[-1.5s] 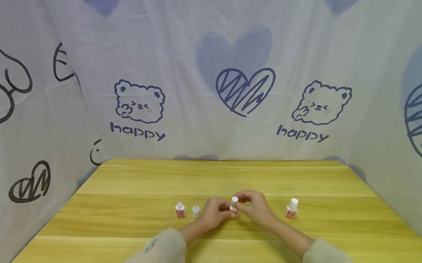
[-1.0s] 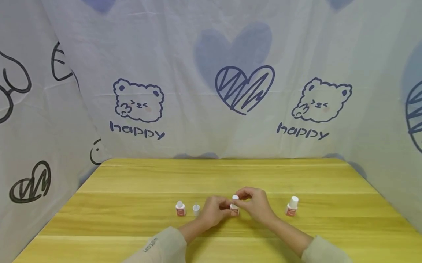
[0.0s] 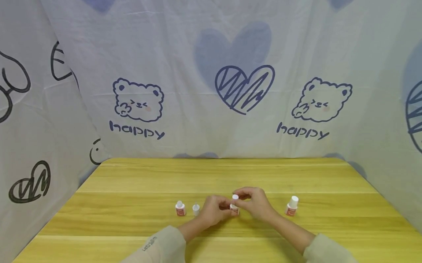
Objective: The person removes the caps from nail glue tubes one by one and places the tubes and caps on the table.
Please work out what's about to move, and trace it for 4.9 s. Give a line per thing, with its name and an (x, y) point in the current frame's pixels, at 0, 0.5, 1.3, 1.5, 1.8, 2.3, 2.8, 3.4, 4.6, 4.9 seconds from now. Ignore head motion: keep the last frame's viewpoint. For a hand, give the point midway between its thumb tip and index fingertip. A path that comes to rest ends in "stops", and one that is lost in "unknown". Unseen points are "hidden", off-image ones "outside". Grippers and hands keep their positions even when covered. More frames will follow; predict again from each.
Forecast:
white glue cap with brush: (235, 198) (235, 199) (235, 197) (235, 197) (235, 195) (237, 193) (237, 194) (240, 195) (245, 201) (247, 205)
right hand: (230, 195) (229, 197) (230, 195) (230, 193) (231, 193) (232, 191) (233, 191) (236, 191) (241, 199) (242, 203)

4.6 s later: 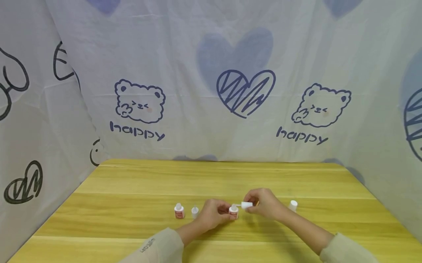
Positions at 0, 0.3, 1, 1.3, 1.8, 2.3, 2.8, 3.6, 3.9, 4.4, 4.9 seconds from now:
left hand: (233, 210) (233, 210) (233, 209) (233, 210) (233, 210) (233, 210) (233, 210) (234, 203) (237, 194) (248, 182) (263, 185)
right hand: (241, 203) (243, 207) (245, 207) (244, 205) (243, 208) (243, 210) (243, 209) (249, 207) (257, 193) (269, 185) (281, 185)

